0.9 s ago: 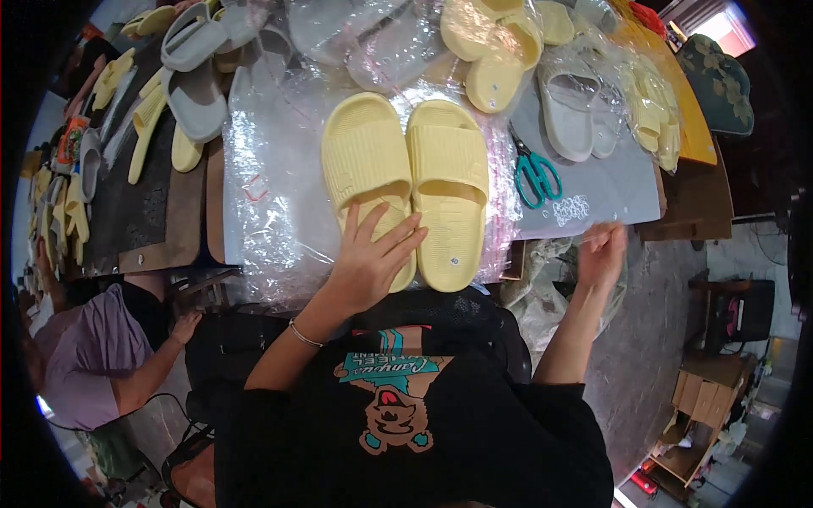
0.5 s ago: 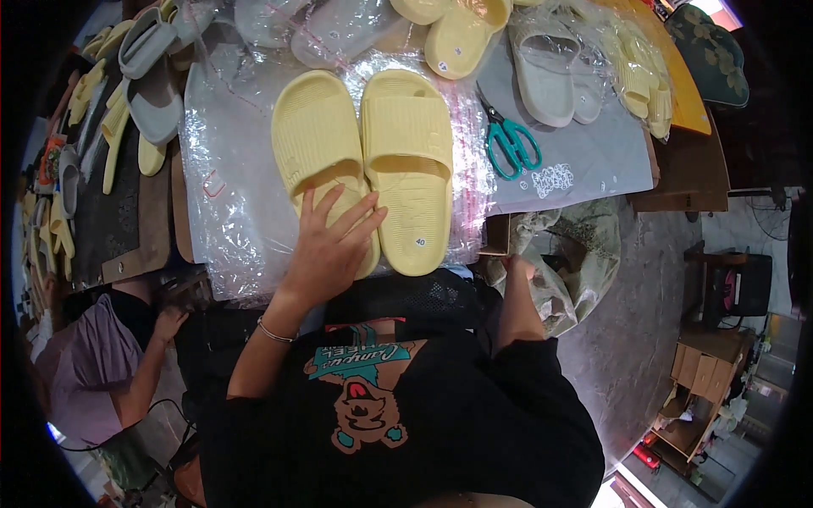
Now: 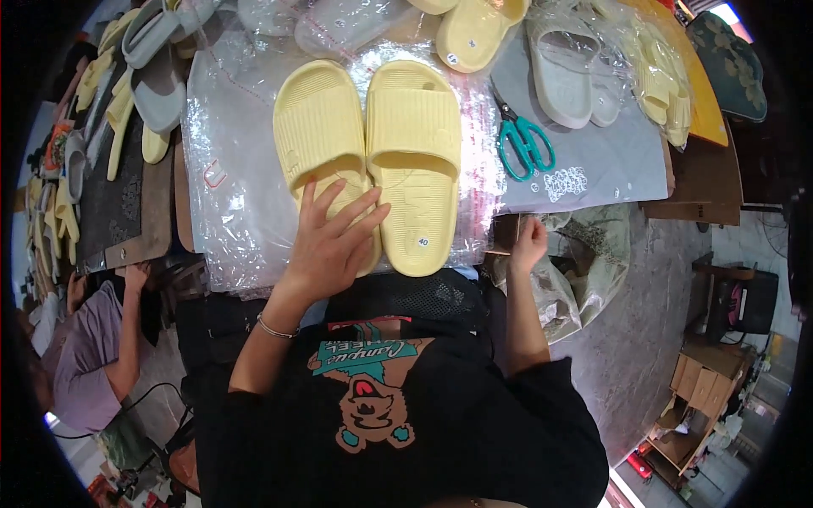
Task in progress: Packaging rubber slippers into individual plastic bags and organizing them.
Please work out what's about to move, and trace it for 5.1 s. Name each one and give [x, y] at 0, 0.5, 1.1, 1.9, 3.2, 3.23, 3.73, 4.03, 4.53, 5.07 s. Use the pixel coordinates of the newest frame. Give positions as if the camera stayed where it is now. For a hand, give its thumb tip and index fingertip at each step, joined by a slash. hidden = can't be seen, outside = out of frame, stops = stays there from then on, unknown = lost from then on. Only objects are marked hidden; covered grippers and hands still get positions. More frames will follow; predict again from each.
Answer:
pair of yellow slippers: [370, 163] [370, 163] [370, 163] [366, 171] [146, 162] [142, 164] [132, 179] stops
pair of yellow slippers: [470, 23] [470, 23] [470, 23] [470, 23] [470, 23] [470, 23] [470, 23] [470, 23] outside [285, 102]
clear plastic bag: [470, 20] [470, 20] [470, 20] [470, 20] [470, 20] [470, 20] [470, 20] [470, 20] outside [293, 77]
left hand: [364, 239]/[387, 209] [370, 238]/[391, 205] [374, 236]/[392, 206] [379, 226]/[380, 188] [147, 166]/[136, 163] [148, 165]/[130, 163] [291, 190]/[279, 149] [296, 191]/[283, 150] stops
right hand: [526, 222]/[526, 223] [433, 248]/[434, 238] [435, 245]/[436, 239] [559, 176]/[579, 165] [424, 184]/[450, 143] [430, 187]/[458, 146] [441, 127]/[451, 99] [478, 52]/[526, 21] outside [424, 69]/[433, 65]

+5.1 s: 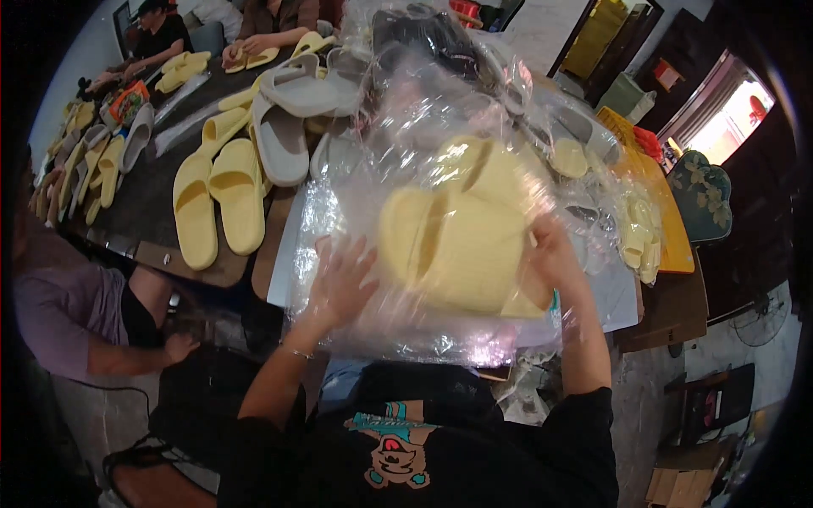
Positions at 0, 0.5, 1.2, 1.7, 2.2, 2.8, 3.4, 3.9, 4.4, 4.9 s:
pair of yellow slippers: [467, 231] [430, 275] [595, 264] [426, 271] [423, 279] [430, 271] [431, 275] [422, 278] stops
clear plastic bag: [438, 210] [415, 270] [393, 277] stops
teal-handled scissors: [544, 286] [544, 286] [544, 286] [544, 286] [535, 280] [506, 328] [519, 345] [487, 337] [553, 257] [543, 282]
left hand: [373, 284]/[373, 253] [331, 242]/[334, 241] [373, 264]/[364, 226] [335, 223]/[336, 208] [413, 290]/[417, 269] [440, 298]/[445, 288] [449, 304]/[452, 291] [432, 308]/[437, 300] [459, 307]/[459, 297] [459, 314]/[460, 302]
right hand: [509, 231]/[510, 229] [434, 281]/[428, 260] [607, 284]/[612, 281] [424, 266]/[432, 266] [536, 289]/[547, 278] [498, 335]/[513, 317] [507, 349]/[517, 327] [479, 352]/[492, 336] [553, 259]/[564, 255] [473, 279]/[469, 267]

